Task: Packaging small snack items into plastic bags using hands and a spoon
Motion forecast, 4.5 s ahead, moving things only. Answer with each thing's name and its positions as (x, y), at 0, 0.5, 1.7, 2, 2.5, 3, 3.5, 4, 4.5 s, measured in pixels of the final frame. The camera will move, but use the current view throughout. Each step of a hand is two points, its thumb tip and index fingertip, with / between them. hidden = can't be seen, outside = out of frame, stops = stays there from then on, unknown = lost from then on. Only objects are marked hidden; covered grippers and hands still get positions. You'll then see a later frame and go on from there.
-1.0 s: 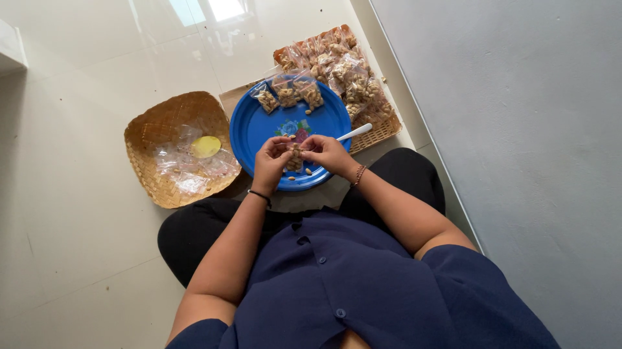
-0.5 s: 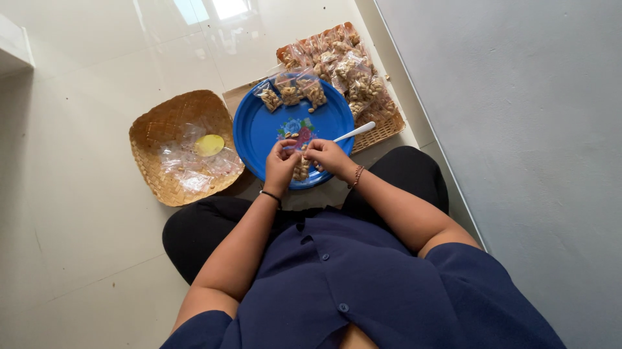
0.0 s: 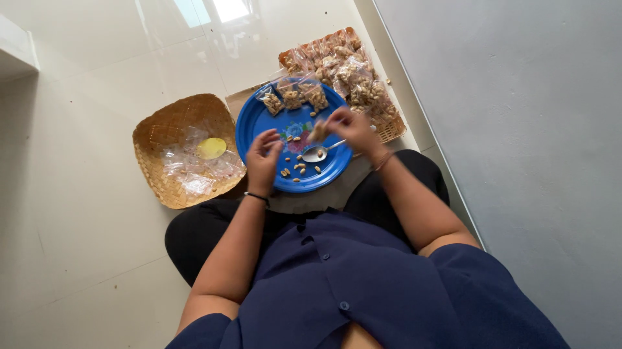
small plastic bag filled with peanuts: (318, 132) (359, 101) (371, 106) stops
small empty clear plastic bag: hidden hidden hidden hidden (184, 158) (242, 146) (264, 147) (287, 146) (287, 151)
left hand: (281, 144)/(274, 129) (213, 153)/(205, 146) (204, 171)/(195, 170) (191, 167)/(191, 171) (177, 148)/(174, 151) (218, 128)/(216, 131) (213, 141)/(204, 148) (304, 157)/(300, 151) (289, 159)/(286, 157)
right hand: (324, 124)/(326, 122) (364, 95)/(364, 92) (387, 93)/(386, 90) (388, 93)/(387, 90) (398, 85)/(396, 83) (282, 136)/(279, 134) (281, 145)/(275, 141) (286, 144)/(282, 131) (288, 160)/(281, 144)

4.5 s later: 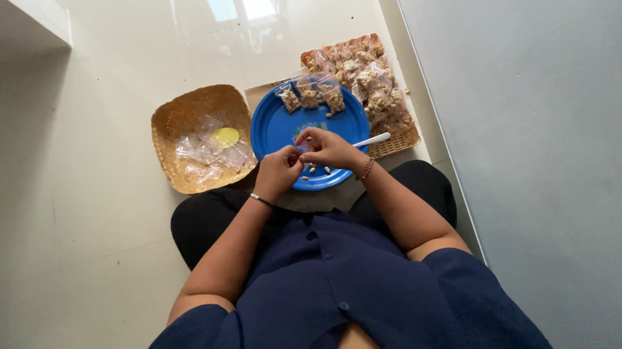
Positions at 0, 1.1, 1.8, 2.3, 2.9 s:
small empty clear plastic bag: (302, 150) (306, 157) (280, 149) (270, 150) (274, 152)
metal spoon: (358, 144) (358, 144) (350, 149) (346, 137) (343, 125)
left hand: (303, 159)/(301, 156) (313, 163)/(307, 147) (295, 142)/(285, 145) (285, 140)/(275, 143) (287, 143)/(279, 146)
right hand: (302, 159)/(297, 142) (312, 153)/(305, 154) (350, 142)/(346, 134) (357, 138)/(361, 136) (357, 131)/(354, 128)

